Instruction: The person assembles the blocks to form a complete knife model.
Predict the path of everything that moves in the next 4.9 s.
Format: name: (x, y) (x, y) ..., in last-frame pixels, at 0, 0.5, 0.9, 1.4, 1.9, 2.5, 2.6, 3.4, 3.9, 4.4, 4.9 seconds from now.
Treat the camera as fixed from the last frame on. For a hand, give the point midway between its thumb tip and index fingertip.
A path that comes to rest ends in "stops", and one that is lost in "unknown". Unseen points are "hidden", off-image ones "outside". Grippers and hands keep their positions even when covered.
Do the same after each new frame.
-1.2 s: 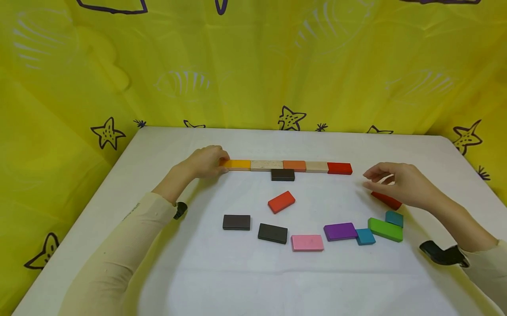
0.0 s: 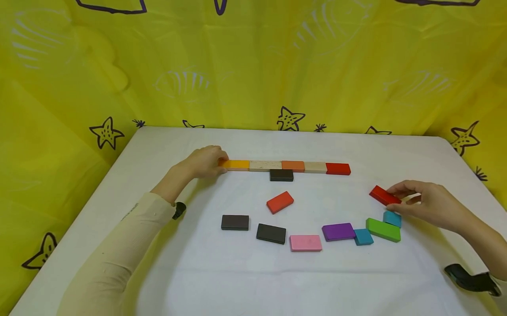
red rectangular block: (385, 197) (383, 195) (375, 187) (353, 184) (331, 182) (312, 181) (312, 181) (307, 177) stops
right hand: (393, 203) (392, 201) (385, 194) (361, 190) (338, 188) (319, 185) (318, 184) (314, 180) (312, 178) (309, 179) (295, 192)

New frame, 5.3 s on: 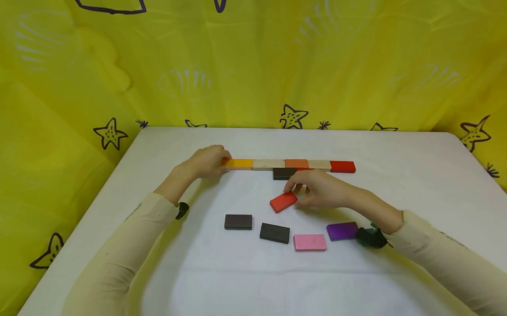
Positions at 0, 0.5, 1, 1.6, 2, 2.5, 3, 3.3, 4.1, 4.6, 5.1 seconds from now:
orange-red rectangular block: (284, 201) (285, 200) (287, 188) (286, 186) stops
black rectangular block: (275, 233) (275, 233) (275, 233) (275, 233) (275, 233) (275, 233) (275, 233) (275, 233) (275, 233) (277, 231) (286, 220)
right hand: (296, 200) (298, 200) (298, 191) (298, 189) (296, 188) (298, 186) (293, 201) (291, 217) (287, 239) (291, 235) (299, 226)

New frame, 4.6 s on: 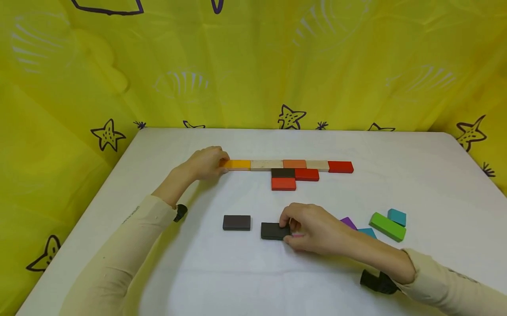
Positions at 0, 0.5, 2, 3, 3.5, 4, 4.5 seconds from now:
black rectangular block: (276, 231) (284, 220) (313, 190) (308, 184) stops
right hand: (289, 235) (297, 226) (325, 196) (319, 189) (318, 189) (303, 198) (277, 209)

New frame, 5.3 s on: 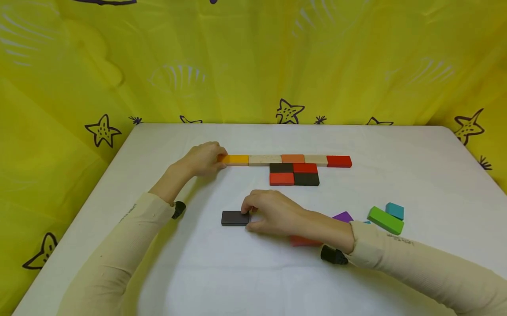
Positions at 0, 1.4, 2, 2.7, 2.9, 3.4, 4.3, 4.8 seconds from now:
dark gray-brown rectangular block: (235, 218) (259, 206) (280, 200) (284, 195) (283, 194) (283, 192) stops
right hand: (249, 223) (276, 211) (297, 204) (299, 198) (298, 198) (296, 196) (297, 195) (305, 207)

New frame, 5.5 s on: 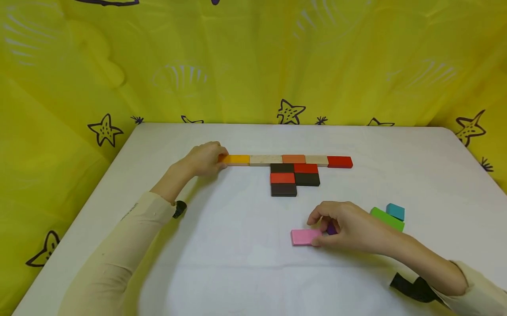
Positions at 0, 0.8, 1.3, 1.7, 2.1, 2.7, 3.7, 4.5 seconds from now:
pink rectangular block: (307, 237) (306, 237) (312, 218) (315, 202) (313, 197) (311, 193) stops
right hand: (316, 236) (319, 242) (324, 224) (326, 208) (324, 202) (321, 199) (322, 195) (339, 217)

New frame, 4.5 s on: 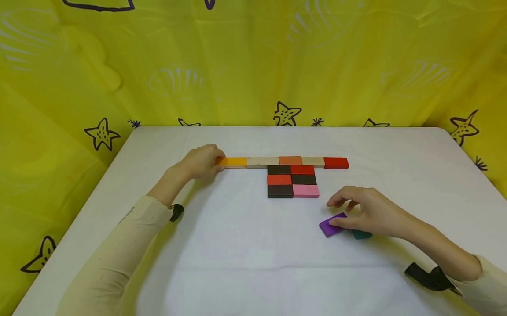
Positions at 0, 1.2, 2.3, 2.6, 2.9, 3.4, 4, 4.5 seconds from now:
purple rectangular block: (334, 225) (331, 214) (331, 180) (330, 178) (329, 176) (328, 173) stops
right hand: (335, 218) (344, 217) (344, 183) (341, 181) (340, 179) (339, 176) (338, 174) (345, 177)

